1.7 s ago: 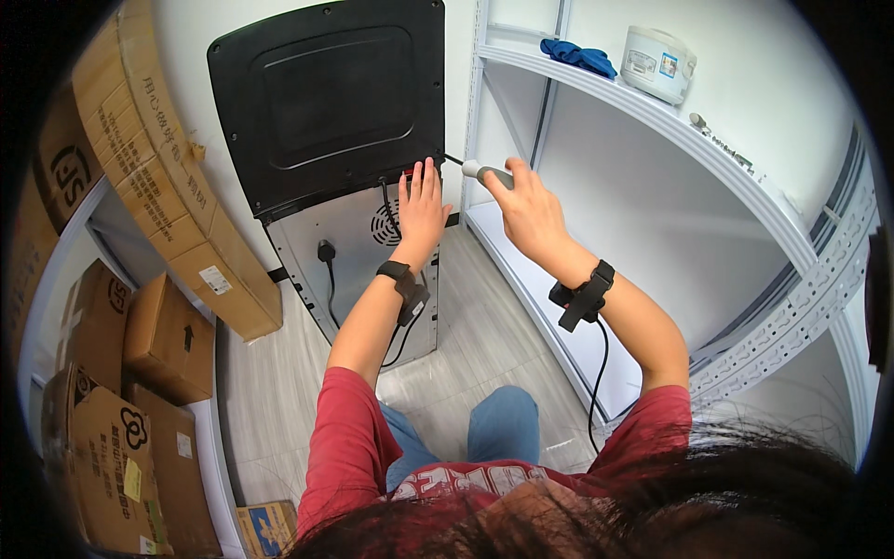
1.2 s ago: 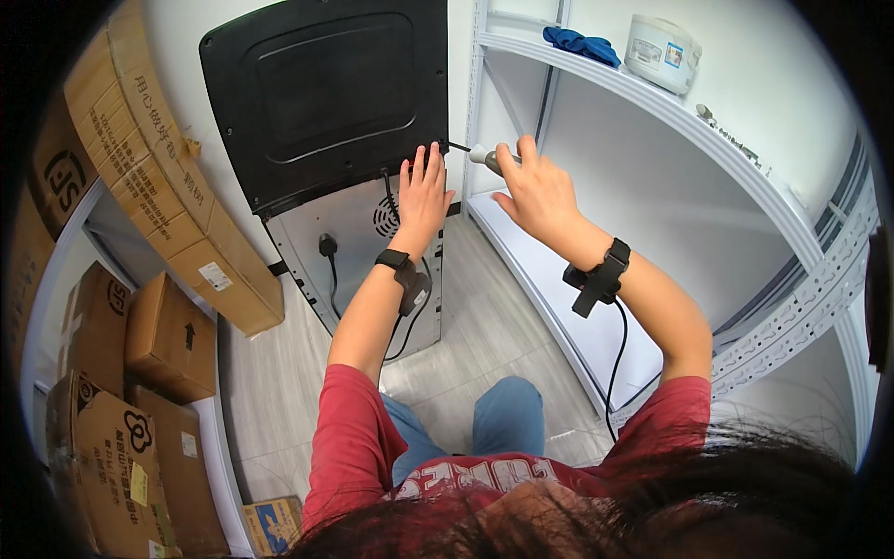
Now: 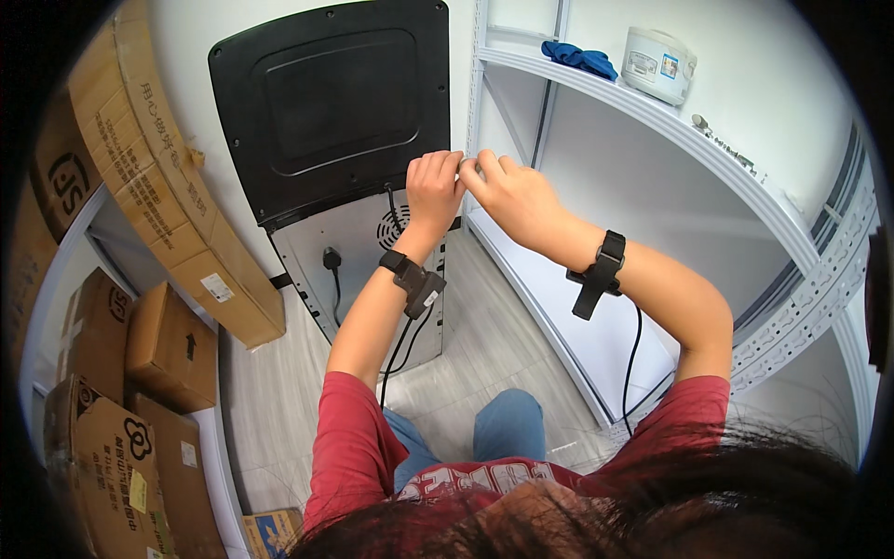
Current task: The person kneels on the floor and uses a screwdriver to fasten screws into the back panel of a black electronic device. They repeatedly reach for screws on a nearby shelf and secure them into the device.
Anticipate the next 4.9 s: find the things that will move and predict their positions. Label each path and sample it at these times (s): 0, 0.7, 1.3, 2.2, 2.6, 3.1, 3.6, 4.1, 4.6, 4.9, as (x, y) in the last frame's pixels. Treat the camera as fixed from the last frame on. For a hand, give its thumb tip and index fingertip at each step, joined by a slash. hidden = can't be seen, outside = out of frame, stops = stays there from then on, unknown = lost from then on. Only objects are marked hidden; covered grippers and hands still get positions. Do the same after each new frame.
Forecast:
large gray-handled screwdriver with black shaft: (467, 164) (479, 161) (490, 162) (488, 171) (482, 169) (484, 169) (483, 166) (482, 172) (470, 172) (469, 176)
left hand: (460, 172)/(463, 155) (474, 171)/(474, 149) (486, 174)/(486, 144) (450, 199)/(439, 163) (447, 197)/(439, 163) (434, 189)/(438, 158) (433, 190)/(439, 161) (474, 182)/(476, 163) stops
right hand: (473, 189)/(484, 168) (504, 177)/(510, 163) (490, 187)/(509, 161) (495, 187)/(533, 191) (487, 188)/(524, 189) (495, 185)/(518, 169) (505, 183)/(507, 165) (488, 189)/(503, 173) (485, 200)/(482, 179) (488, 200)/(491, 177)

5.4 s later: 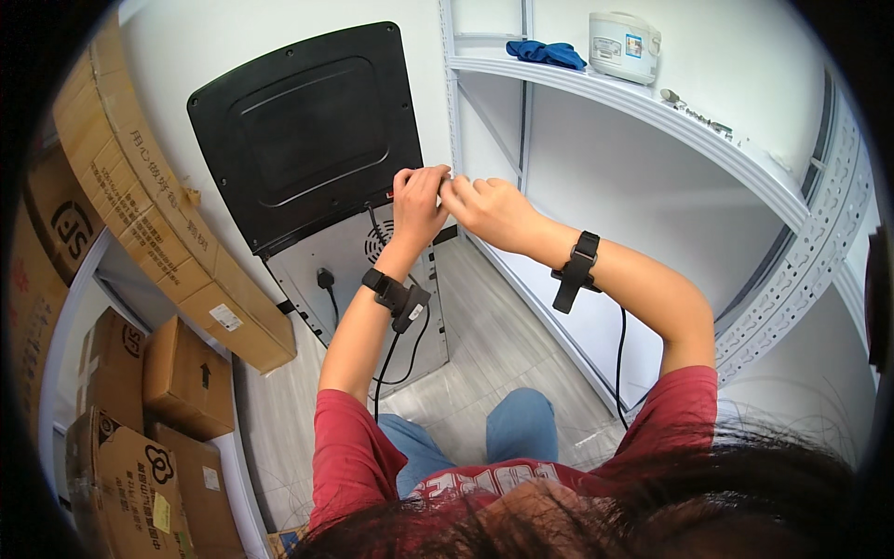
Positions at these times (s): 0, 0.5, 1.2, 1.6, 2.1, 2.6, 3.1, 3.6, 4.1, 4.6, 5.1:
left hand: (446, 192)/(448, 174) (454, 194)/(451, 171) (445, 191)/(443, 168) (452, 194)/(451, 174) (421, 215)/(410, 177) unknown
right hand: (451, 212)/(459, 186) (461, 209)/(466, 184) (458, 209)/(460, 181) (463, 214)/(470, 187) (455, 202)/(472, 179) (466, 193)/(455, 181) (453, 189)/(477, 183) (458, 196)/(448, 181) (460, 192)/(438, 173) (447, 199)/(435, 172) (454, 190)/(444, 165)

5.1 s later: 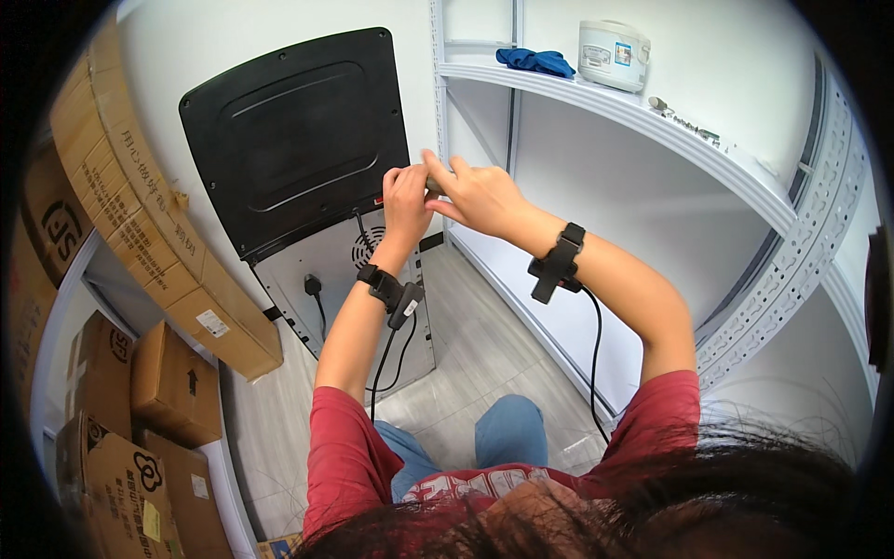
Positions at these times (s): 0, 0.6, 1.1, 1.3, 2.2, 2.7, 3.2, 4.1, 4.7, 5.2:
large gray-handled screwdriver with black shaft: (430, 183) (424, 184) (422, 180) (427, 178) (431, 180) (439, 192) (424, 199) (447, 207) (511, 205) (646, 89)
left hand: (430, 185)/(431, 163) (426, 189)/(425, 165) (408, 209)/(404, 175) (405, 215)/(406, 182) (408, 217)/(406, 180) (407, 220)/(405, 182) (391, 228)/(396, 196) (394, 204)/(383, 178) (450, 153)/(453, 141) (541, 97)/(539, 90)
right hand: (443, 197)/(433, 172) (441, 198)/(441, 181) (435, 198)/(452, 172) (430, 188)/(435, 163) (437, 193)/(443, 171) (448, 219)/(447, 188) (439, 230)/(432, 197) (480, 246)/(457, 230) (559, 253)/(532, 232) (732, 168)/(681, 98)

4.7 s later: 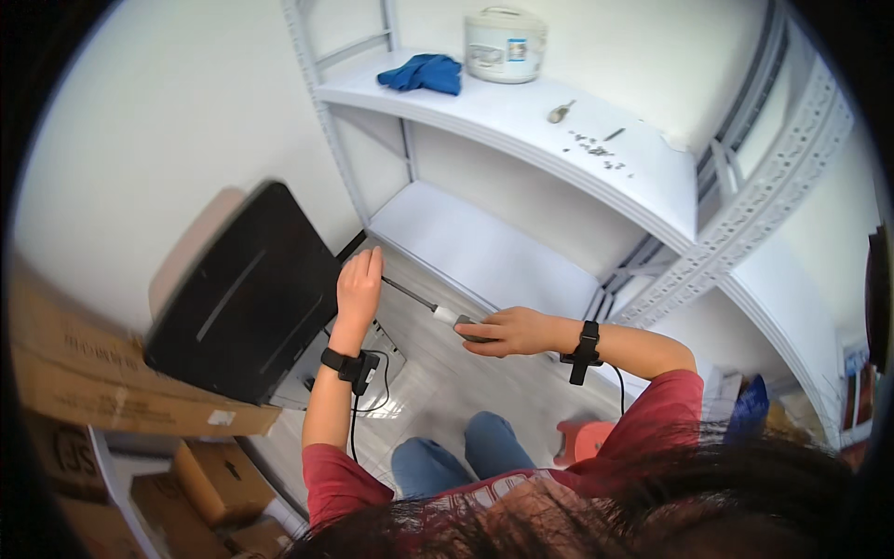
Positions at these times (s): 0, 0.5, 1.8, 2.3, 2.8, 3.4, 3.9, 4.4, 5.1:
large gray-handled screwdriver with black shaft: (447, 316) (548, 294) (667, 243) (631, 183) (640, 186) (635, 184) (638, 186) (622, 161) (602, 159)
left hand: (380, 265)/(379, 254) (455, 239)/(452, 237) (585, 182)/(580, 181) (586, 173)/(583, 168) (610, 176)/(610, 168) (592, 176)/(595, 166) (597, 187)/(601, 172) (566, 175)/(567, 161) (578, 170)/(578, 155)
right hand: (489, 340)/(469, 343) (601, 355)/(570, 337) (675, 281)/(679, 258) (626, 202)/(636, 197) (630, 200)/(637, 199) (630, 199)/(639, 196) (631, 202)/(639, 198) (621, 178)/(629, 171) (607, 178)/(614, 168)

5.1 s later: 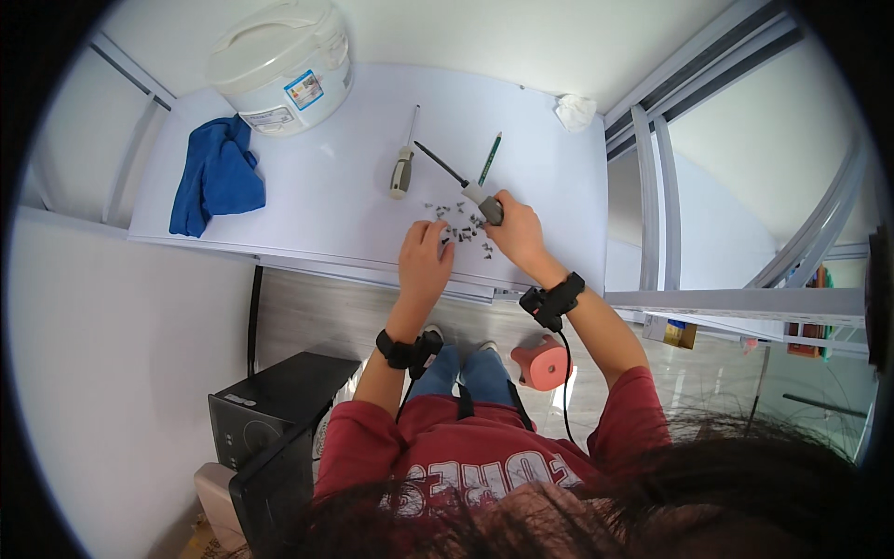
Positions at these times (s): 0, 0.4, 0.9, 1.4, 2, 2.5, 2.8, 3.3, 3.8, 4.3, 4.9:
large gray-handled screwdriver with black shaft: (476, 194) (468, 199) (489, 185) (463, 191) (459, 194) (452, 193) (453, 191) (451, 184) (458, 182) (427, 197) (440, 183)
left hand: (449, 246)/(444, 225) (466, 242)/(464, 230) (456, 238)/(452, 234) (451, 237)/(446, 233) (450, 237)/(444, 234) (447, 238)/(440, 236) (444, 238)/(439, 236) (431, 239)/(428, 235) (434, 242)/(428, 240) (420, 245)/(415, 242) (441, 235)/(436, 230)
right hand: (487, 224)/(494, 204) (478, 228)/(486, 212) (498, 218)/(501, 201) (482, 219)/(479, 197) (479, 219)/(475, 197) (472, 218)/(470, 196) (473, 217)/(471, 193) (469, 209)/(470, 190) (479, 208)/(476, 187) (443, 221)/(447, 198) (447, 218)/(450, 203)

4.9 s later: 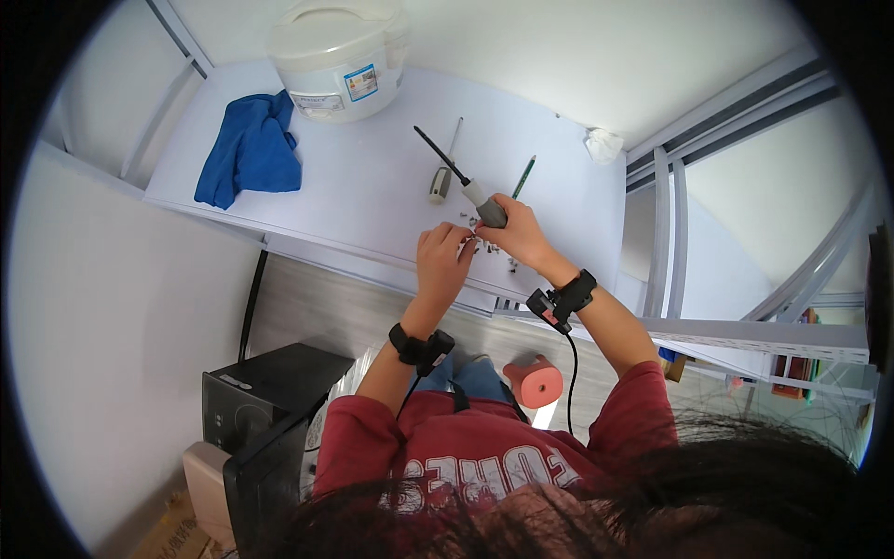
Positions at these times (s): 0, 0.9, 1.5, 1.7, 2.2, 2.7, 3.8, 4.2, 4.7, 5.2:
large gray-handled screwdriver with black shaft: (476, 194) (528, 185) (496, 208) (486, 247) (490, 417) (447, 538) outside outside outside outside
small metal screw: (474, 232) (509, 228) (480, 258) (478, 302) (488, 439) (453, 542) outside outside outside outside
left hand: (471, 243)/(468, 238) (498, 237)/(502, 227) (472, 265)/(472, 259) (476, 306)/(471, 304) (482, 436)/(476, 437) (448, 540)/(441, 540) outside outside outside outside
right hand: (479, 229)/(483, 215) (515, 227)/(515, 214) (488, 253)/(488, 240) (485, 297)/(482, 278) (499, 447)/(489, 429) (458, 547)/(446, 539) outside outside outside outside

